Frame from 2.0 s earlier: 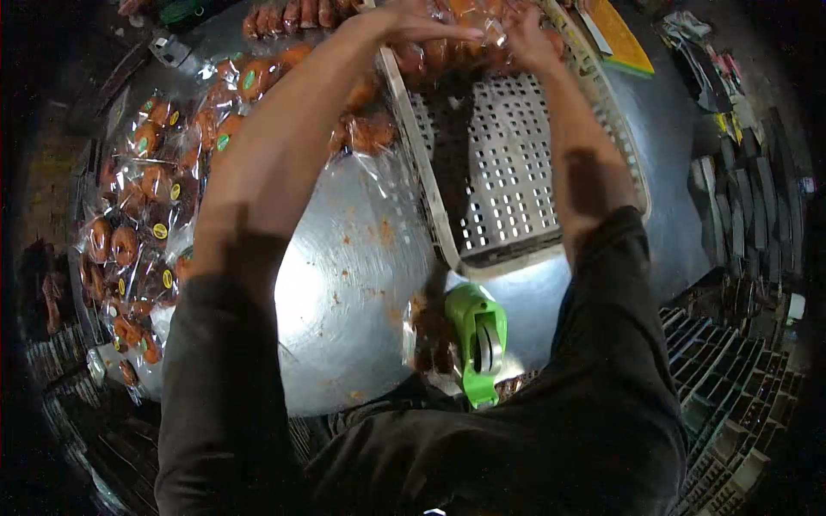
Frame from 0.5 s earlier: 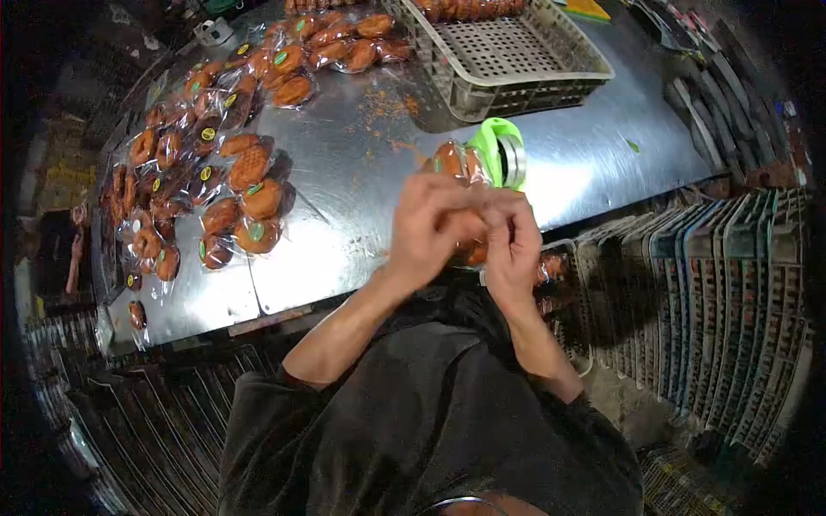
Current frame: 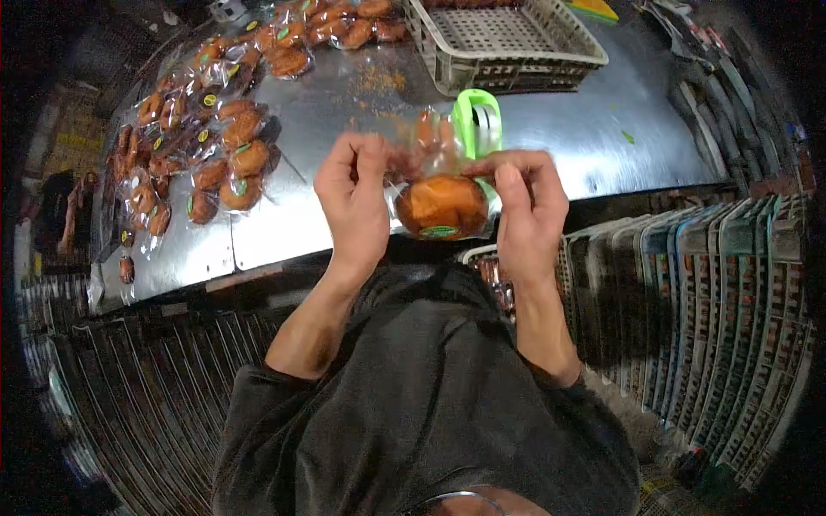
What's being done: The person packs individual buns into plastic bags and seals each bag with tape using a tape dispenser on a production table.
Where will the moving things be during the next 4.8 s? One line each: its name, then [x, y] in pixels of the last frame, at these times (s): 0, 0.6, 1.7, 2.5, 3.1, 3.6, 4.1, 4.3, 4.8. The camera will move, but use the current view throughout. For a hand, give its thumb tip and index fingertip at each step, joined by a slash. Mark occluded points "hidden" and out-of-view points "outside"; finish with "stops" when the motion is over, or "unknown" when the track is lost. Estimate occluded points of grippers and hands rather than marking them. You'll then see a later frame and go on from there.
bagged bun with green label: [441, 206] [409, 209] [371, 175] [423, 201] [404, 133] [397, 133] stops
bagged bun with green label: hidden hidden hidden hidden hidden [339, 69] [341, 133] [394, 179] [450, 194]
left hand: [372, 139]/[385, 158] [385, 175]/[379, 164] [364, 138]/[346, 138] [409, 165]/[397, 169] [401, 125]/[382, 110] [338, 69]/[319, 68] [274, 102]/[308, 104] [345, 136]/[365, 141] [431, 153]/[422, 141]
right hand: [497, 170]/[495, 171] [416, 144]/[428, 143] [378, 144]/[391, 140] [435, 193]/[442, 195] [432, 132]/[439, 128] [370, 130]/[397, 99] [355, 145]/[380, 105] [424, 145]/[424, 144] [485, 138]/[479, 137]

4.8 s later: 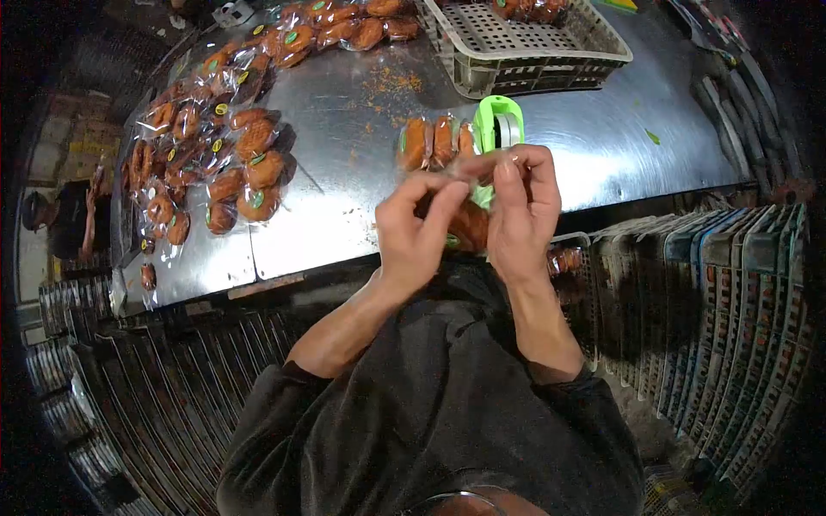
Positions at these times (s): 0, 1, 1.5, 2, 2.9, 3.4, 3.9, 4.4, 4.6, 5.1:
bagged bun with green label: [467, 226] [358, 187] [371, 186] [438, 223] [392, 149] stops
bagged bun with green label: [254, 138] [254, 138] [254, 138] [254, 138] [253, 148] [329, 186] [469, 201] [461, 226] [464, 223] [363, 212]
left hand: [446, 181]/[437, 165] [345, 155]/[340, 126] [354, 157]/[330, 162] [418, 192]/[401, 196] [270, 125]/[260, 116] [272, 146]/[302, 142] [407, 150]/[431, 148] [387, 159]/[414, 175] [411, 176]/[379, 154] [333, 172]/[335, 173]
right hand: [504, 165]/[497, 163] [368, 167]/[361, 156] [494, 175]/[507, 175] [475, 222]/[481, 228] [414, 191]/[425, 177] [332, 177]/[343, 156] [521, 163]/[520, 159] [548, 169]/[532, 170] [533, 163]/[521, 166] [359, 205]/[358, 175]

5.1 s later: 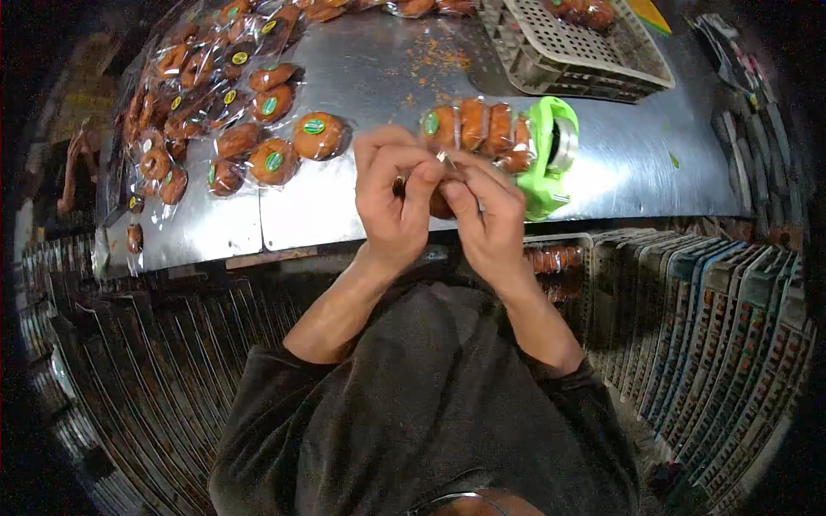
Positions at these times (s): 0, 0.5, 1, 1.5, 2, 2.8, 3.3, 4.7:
bagged bun with green label: [436, 197] [414, 168] [486, 213] [479, 220] [416, 178] hidden hidden [421, 136]
bagged bun with green label: [318, 135] [318, 135] [318, 135] [318, 135] [318, 135] [447, 148] [472, 208] [475, 189]
left hand: [431, 150]/[427, 150] [387, 146]/[379, 156] [480, 173]/[455, 169] [470, 206]/[454, 206] [417, 175]/[382, 139] [382, 110]/[405, 97] [416, 142]/[437, 155] [468, 148]/[440, 161]
right hand: [439, 189]/[448, 157] [419, 145]/[426, 142] [561, 180]/[557, 186] [504, 235]/[510, 232] [463, 193]/[466, 178] [421, 168]/[465, 127] [552, 161]/[536, 144] [530, 162]/[545, 147]

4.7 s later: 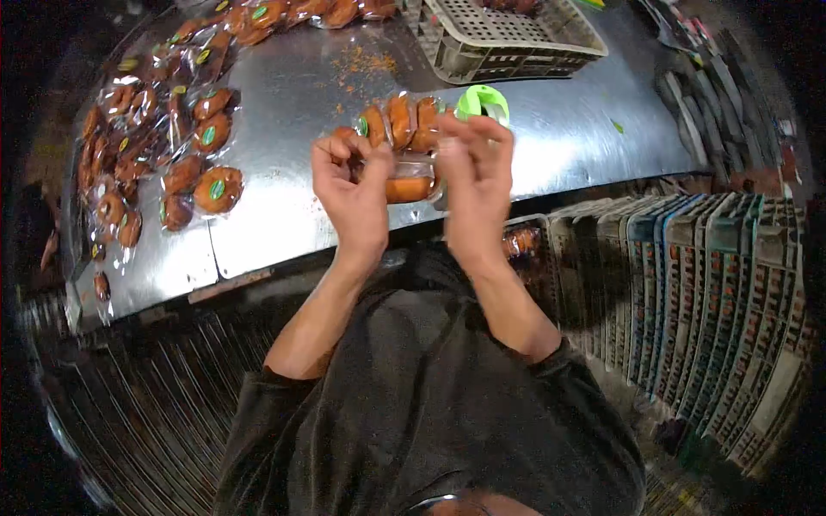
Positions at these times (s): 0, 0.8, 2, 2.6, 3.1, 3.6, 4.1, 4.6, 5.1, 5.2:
bagged bun with green label: [404, 183] [387, 193] [329, 155] stops
bagged bun with green label: [217, 190] [217, 190] [216, 189] [315, 163] [464, 193] [457, 170] [427, 195] [399, 174] [396, 178] [390, 182]
left hand: [383, 142]/[357, 160] [364, 158]/[344, 167] [251, 154]/[223, 175] [266, 121]/[291, 115] [435, 116]/[432, 127] [436, 127]/[445, 139] [432, 160]/[421, 120] [383, 128]/[354, 126] [374, 140]/[349, 147] [375, 149]/[349, 154]
right hand: [446, 144]/[462, 128] [381, 181]/[388, 183] [357, 147]/[364, 130] [318, 144]/[327, 126] [537, 136]/[529, 140] [466, 162]/[474, 121] [450, 157]/[456, 153] [490, 165]/[496, 170] [405, 181]/[417, 181] [385, 168]/[403, 153]

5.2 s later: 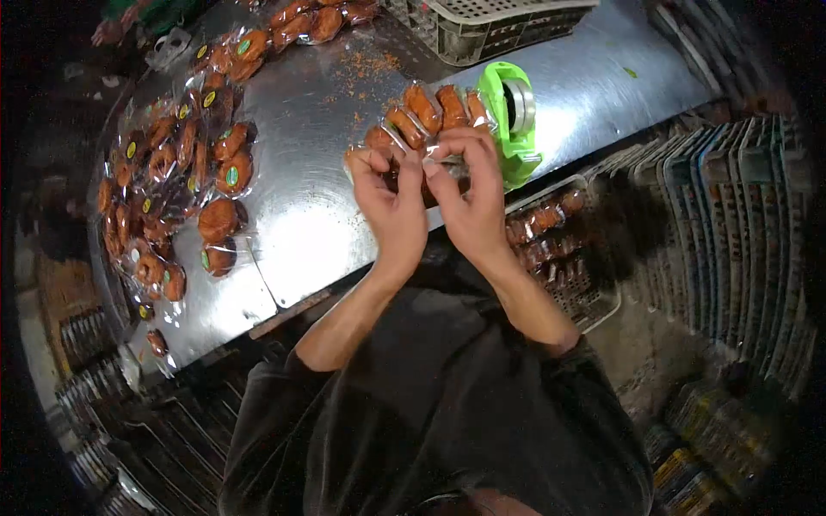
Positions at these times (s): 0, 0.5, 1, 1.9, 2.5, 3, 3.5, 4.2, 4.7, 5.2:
bagged bun with green label: [432, 181] [327, 189] [346, 186] stops
left hand: [413, 152]/[388, 164] [340, 179]/[306, 176] [533, 155]/[483, 84] [404, 410]/[401, 415] [507, 491]/[518, 487] outside outside [366, 391]/[363, 385] [267, 326]/[266, 315] [182, 244]/[175, 244]
right hand: [429, 169]/[442, 150] [433, 114]/[432, 93] [546, 25]/[548, 8] [409, 200]/[393, 194] [406, 495]/[398, 494] outside unknown

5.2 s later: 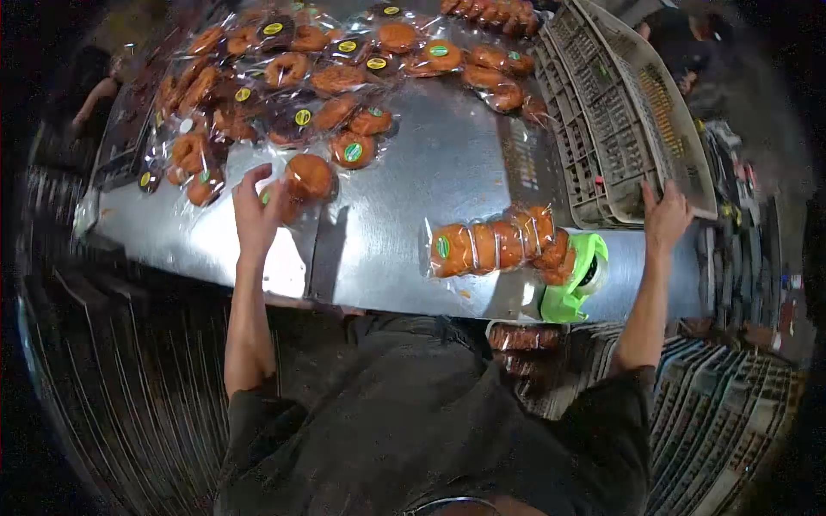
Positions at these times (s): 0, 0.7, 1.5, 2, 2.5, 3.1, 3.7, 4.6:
bagged bun with green label: [307, 178] [303, 166] [564, 345] [607, 356] [572, 329] [475, 287] [525, 301] [530, 343]
empty beige plastic crate: [632, 114] [635, 136] [637, 200] stops
left hand: [282, 180]/[267, 169] [290, 145]/[284, 142] [583, 318]/[578, 316] [618, 334]/[616, 328] [592, 332]/[597, 310] [485, 252]/[489, 224] [527, 268]/[509, 263] [527, 312]/[515, 303]
right hand: [646, 185]/[664, 190] [610, 192]/[629, 179] [608, 330]/[600, 329] [652, 352]/[644, 347] [618, 317]/[610, 310] [488, 269]/[504, 253] [596, 302]/[604, 301] [532, 327]/[523, 306]

